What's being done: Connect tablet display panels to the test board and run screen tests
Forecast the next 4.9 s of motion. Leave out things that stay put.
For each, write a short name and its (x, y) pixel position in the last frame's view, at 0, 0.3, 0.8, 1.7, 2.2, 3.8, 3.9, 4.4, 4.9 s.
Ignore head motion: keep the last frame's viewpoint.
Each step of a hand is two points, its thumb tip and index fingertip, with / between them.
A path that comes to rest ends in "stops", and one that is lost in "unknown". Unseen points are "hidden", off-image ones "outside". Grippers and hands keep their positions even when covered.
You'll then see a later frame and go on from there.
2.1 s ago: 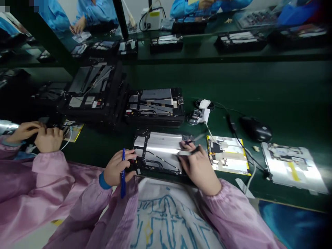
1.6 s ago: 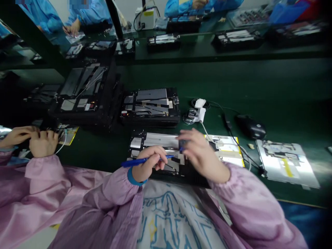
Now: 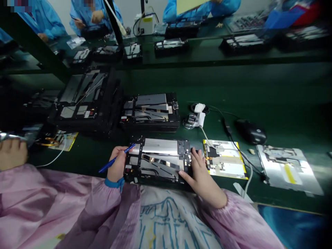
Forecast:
blue pen: (114, 160) (105, 158) (118, 142) (100, 161) (115, 165) (91, 192) (95, 191) (151, 180) (205, 151)
tablet display panel: (158, 160) (167, 145) (184, 74) (154, 77) stops
tablet display panel: (150, 108) (150, 108) (150, 108) (150, 114) (155, 169) (172, 166) (166, 165) (164, 160) (177, 170)
left hand: (123, 149)/(124, 150) (105, 153)/(111, 151) (127, 135)/(130, 139) (104, 150)/(108, 148) (126, 154)/(124, 155) (106, 183)/(110, 177) (110, 177)/(108, 180) (155, 185)/(154, 179) (215, 148)/(212, 146)
right hand: (180, 169)/(187, 151) (207, 149)/(208, 131) (204, 65)/(203, 66) (173, 98)/(178, 89) (177, 162)/(185, 142) (204, 170)/(193, 155) (195, 176)/(188, 155) (208, 155)/(204, 156) (226, 154)/(224, 154)

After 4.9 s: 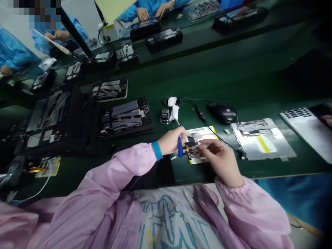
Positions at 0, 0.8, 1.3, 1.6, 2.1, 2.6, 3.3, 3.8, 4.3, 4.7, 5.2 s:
blue pen: (180, 146) (180, 148) (182, 150) (183, 149) (185, 150) (190, 157) (182, 151) (183, 151) (111, 156) (110, 164) (103, 165)
tablet display panel: (156, 173) (156, 173) (156, 173) (156, 173) (156, 173) (156, 173) (156, 173) (156, 173) (142, 165) (142, 168) (143, 169)
left hand: (188, 141)/(184, 140) (185, 143)/(182, 142) (183, 144)/(184, 143) (184, 142)/(184, 143) (184, 143)/(185, 143) (199, 150)/(191, 149) (184, 146)/(185, 148) (186, 146)/(186, 149) (118, 150)/(112, 152) (114, 154)/(109, 156) (110, 155)/(104, 159)
right hand: (197, 145)/(198, 144) (191, 150)/(190, 148) (191, 150)/(190, 145) (191, 151)/(189, 145) (191, 151)/(185, 144) (198, 148)/(195, 144) (198, 153)/(192, 147) (195, 155)/(189, 147) (200, 142)/(197, 132) (190, 147)/(192, 134) (156, 171)/(156, 161)

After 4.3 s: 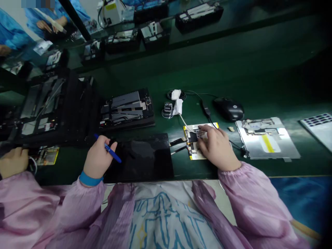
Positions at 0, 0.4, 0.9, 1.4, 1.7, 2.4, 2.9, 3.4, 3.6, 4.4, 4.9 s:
blue pen: (108, 149) (107, 156) (100, 158) (100, 155) (100, 156) (94, 158) stops
tablet display panel: (140, 158) (137, 163) (134, 166) (133, 165) (131, 168) (129, 170) (134, 166) (137, 165) stops
clear protective film: hidden hidden hidden hidden hidden (128, 167) (170, 179) (146, 184) (135, 186) (122, 171) (168, 135)
left hand: (117, 143)/(110, 145) (112, 147)/(106, 148) (108, 147)/(101, 151) (108, 146)/(104, 149) (108, 146)/(103, 150) (104, 148)/(100, 152) (105, 148)/(100, 151) stops
right hand: (201, 139)/(199, 128) (191, 143)/(194, 130) (155, 165)/(155, 155) (136, 190)/(129, 179) (129, 192)/(121, 176) (110, 152)/(112, 154) (181, 139)/(182, 138) unknown

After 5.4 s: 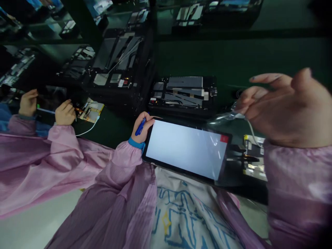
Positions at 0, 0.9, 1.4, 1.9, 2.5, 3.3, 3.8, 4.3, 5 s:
blue pen: (141, 127) (139, 127) (139, 125) (138, 124) (139, 125) (142, 126) (142, 127) (139, 123) (139, 120)
white USB cable: (252, 130) (252, 130) (252, 130) (252, 130) (252, 130) (252, 130) (252, 130) (252, 130) (262, 138)
left hand: (155, 121)/(147, 122) (153, 116)/(147, 123) (152, 115)/(147, 122) (152, 115)/(146, 120) (154, 116)/(148, 121) (155, 117)/(150, 123) (156, 118)/(150, 124) (153, 115)/(147, 118) (155, 113)/(147, 114)
right hand: (291, 72)/(249, 84) (172, 160)/(169, 143) (224, 163)/(226, 150) (215, 169)/(226, 139) (214, 169)/(222, 141) (188, 171)/(180, 162) (186, 174)/(182, 167) (204, 160)/(203, 149) (265, 151)/(255, 146)

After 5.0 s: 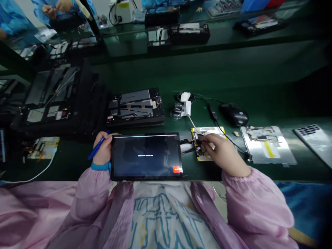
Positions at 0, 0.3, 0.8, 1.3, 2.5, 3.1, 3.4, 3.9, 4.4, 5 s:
blue pen: (97, 147) (97, 147) (96, 148) (99, 148) (101, 147) (103, 148) (103, 150) (101, 152) (102, 149) (101, 148)
white USB cable: (200, 133) (208, 135) (203, 120) (224, 143) (227, 144) (222, 147) (220, 148) (217, 148) (223, 144) (224, 142)
right hand: (204, 143)/(198, 141) (207, 136)/(205, 135) (197, 120)/(195, 120) (198, 153)/(195, 160) (187, 155)/(184, 160) (183, 158)/(182, 165) (183, 160)/(181, 165) (183, 169)/(180, 163) (184, 164)/(179, 160) (185, 163)/(180, 159)

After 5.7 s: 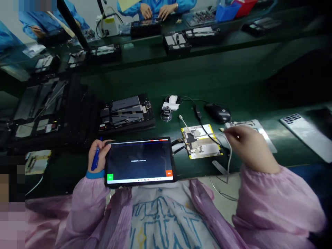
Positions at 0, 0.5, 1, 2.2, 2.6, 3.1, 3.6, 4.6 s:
tablet display panel: (139, 162) (139, 160) (140, 161) (142, 161) (144, 165) (143, 165) (144, 166) (137, 168)
black adapter cable: (205, 129) (207, 130) (199, 129) (183, 130) (177, 135) (175, 137) (176, 140) (176, 140)
left hand: (111, 144)/(101, 148) (112, 144)/(102, 147) (112, 144)/(101, 147) (113, 142)/(102, 146) (111, 147)/(103, 150) (114, 149)/(104, 151) (111, 148)/(105, 152) (109, 148)/(105, 154)
right hand: (225, 134)/(221, 135) (226, 143)/(226, 147) (204, 142)/(208, 143) (176, 153)/(181, 153) (177, 166)/(174, 161) (177, 165)/(177, 163) unknown

